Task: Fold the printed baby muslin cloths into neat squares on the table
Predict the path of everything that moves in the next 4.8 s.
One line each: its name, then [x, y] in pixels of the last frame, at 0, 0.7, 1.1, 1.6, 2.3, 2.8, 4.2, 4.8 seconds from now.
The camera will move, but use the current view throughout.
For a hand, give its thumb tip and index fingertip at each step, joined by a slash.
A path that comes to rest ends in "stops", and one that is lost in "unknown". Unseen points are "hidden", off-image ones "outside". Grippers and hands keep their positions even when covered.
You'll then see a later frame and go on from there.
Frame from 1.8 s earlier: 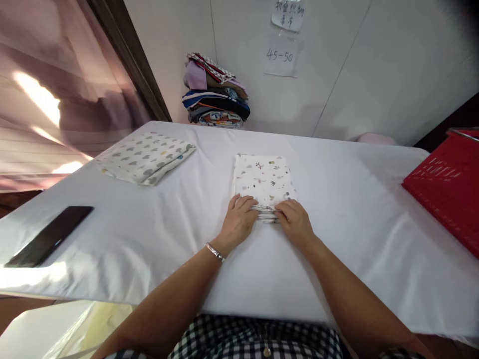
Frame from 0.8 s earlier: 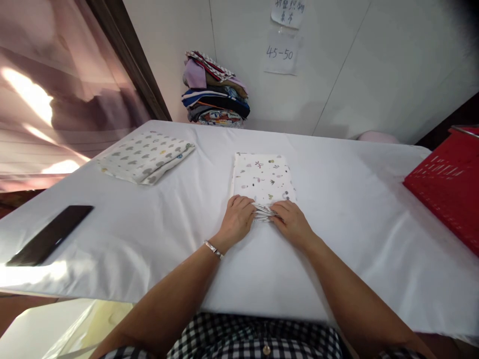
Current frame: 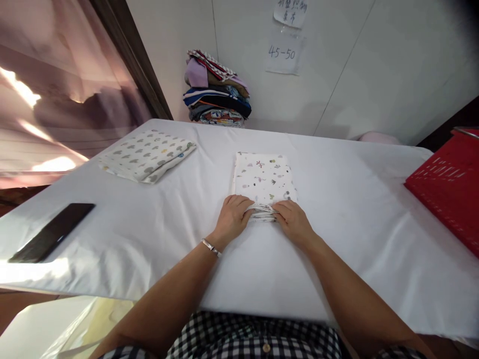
left hand: [252, 209]/[255, 204] [245, 210]/[255, 209] [233, 209]/[250, 206] [239, 217]/[253, 207] [249, 215]/[257, 209] [258, 220]/[261, 217] [256, 216]/[262, 215] [261, 219]/[263, 215]

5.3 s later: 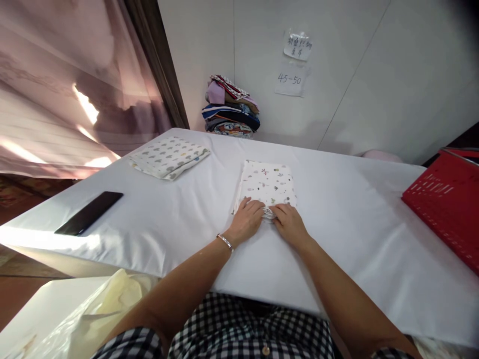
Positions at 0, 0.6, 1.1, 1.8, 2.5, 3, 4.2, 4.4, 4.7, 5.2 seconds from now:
left hand: [260, 215]/[265, 216] [260, 215]/[267, 213] [260, 215]/[267, 214] [256, 217]/[262, 213] [241, 215]/[247, 212] [237, 210]/[238, 211] [243, 209]/[236, 199] [246, 212]/[236, 199] [240, 210]/[237, 199] [237, 208]/[233, 198]
right hand: [276, 218]/[268, 209] [276, 219]/[268, 211] [290, 222]/[283, 213] [299, 224]/[294, 215] [299, 229]/[289, 214] [297, 230]/[289, 216] [260, 226]/[255, 212] stops

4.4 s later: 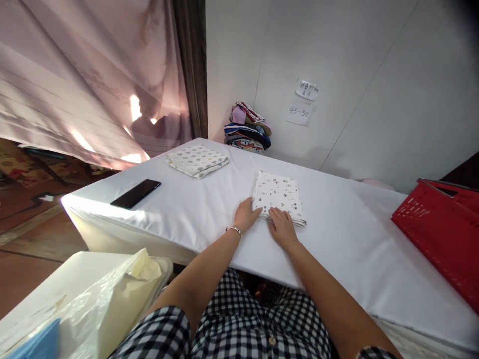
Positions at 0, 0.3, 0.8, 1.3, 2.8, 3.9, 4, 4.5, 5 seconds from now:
left hand: [260, 209]/[253, 199] [256, 208]/[253, 199] [254, 206]/[250, 198] [255, 207]/[251, 200] [258, 210]/[256, 204] [267, 215]/[267, 206] [265, 213]/[266, 205] [255, 217]/[260, 205] [263, 217]/[262, 200]

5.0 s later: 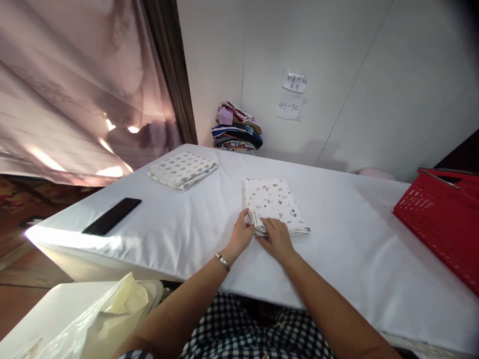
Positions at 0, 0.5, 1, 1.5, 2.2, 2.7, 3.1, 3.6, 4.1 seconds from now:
white muslin cloth with small colorful prints: [272, 205] [273, 205] [274, 204] [275, 204] [274, 204] [274, 204] [274, 205] [276, 231] [283, 250]
left hand: [254, 229]/[252, 209] [252, 229]/[246, 213] [260, 229]/[249, 216] [262, 231]/[260, 225] [266, 232]/[266, 229] [261, 227]/[258, 225] [261, 224]/[256, 222] [248, 214]/[243, 213] [253, 225]/[247, 221]
right hand: [259, 236]/[260, 220] [267, 230]/[262, 221] [267, 229]/[264, 221] [267, 229]/[264, 222] [269, 229]/[264, 221] [266, 230]/[264, 221] [268, 228]/[264, 218] [282, 267]/[272, 259] [318, 294]/[307, 286]

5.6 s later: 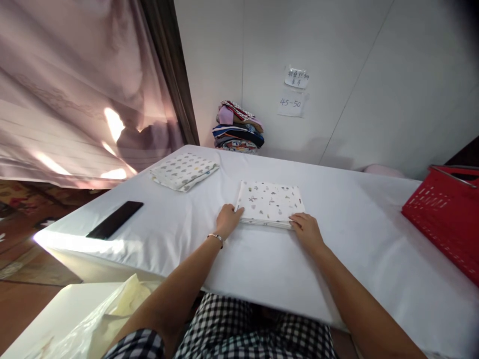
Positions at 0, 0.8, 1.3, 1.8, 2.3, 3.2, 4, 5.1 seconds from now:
left hand: [242, 208]/[236, 213] [253, 218]/[257, 216] [255, 217]/[257, 218] [255, 223]/[258, 218] [254, 220]/[256, 220] [248, 221]/[248, 223] [246, 219]/[246, 223] [248, 201]/[246, 194]
right hand: [292, 222]/[288, 220] [295, 225]/[292, 226] [296, 223]/[293, 225] [292, 228]/[291, 225] [293, 227]/[291, 227] [285, 226]/[281, 220] [303, 229]/[298, 224] [294, 188]/[298, 189]

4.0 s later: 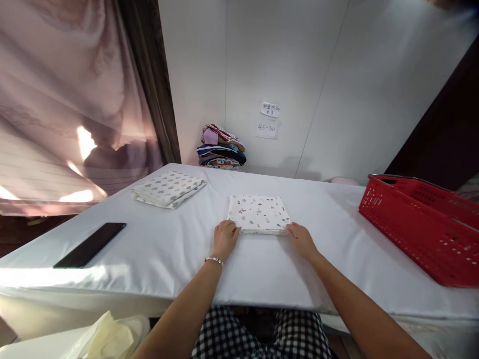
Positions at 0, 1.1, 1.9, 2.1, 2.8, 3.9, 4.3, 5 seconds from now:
left hand: [239, 229]/[238, 233] [238, 214]/[235, 207] stops
right hand: [288, 232]/[284, 229] [278, 199]/[280, 200] [282, 197]/[284, 201] [280, 198]/[284, 202] [283, 208]/[287, 213] [291, 219]/[293, 227] [292, 225]/[296, 234] [289, 215]/[290, 218]

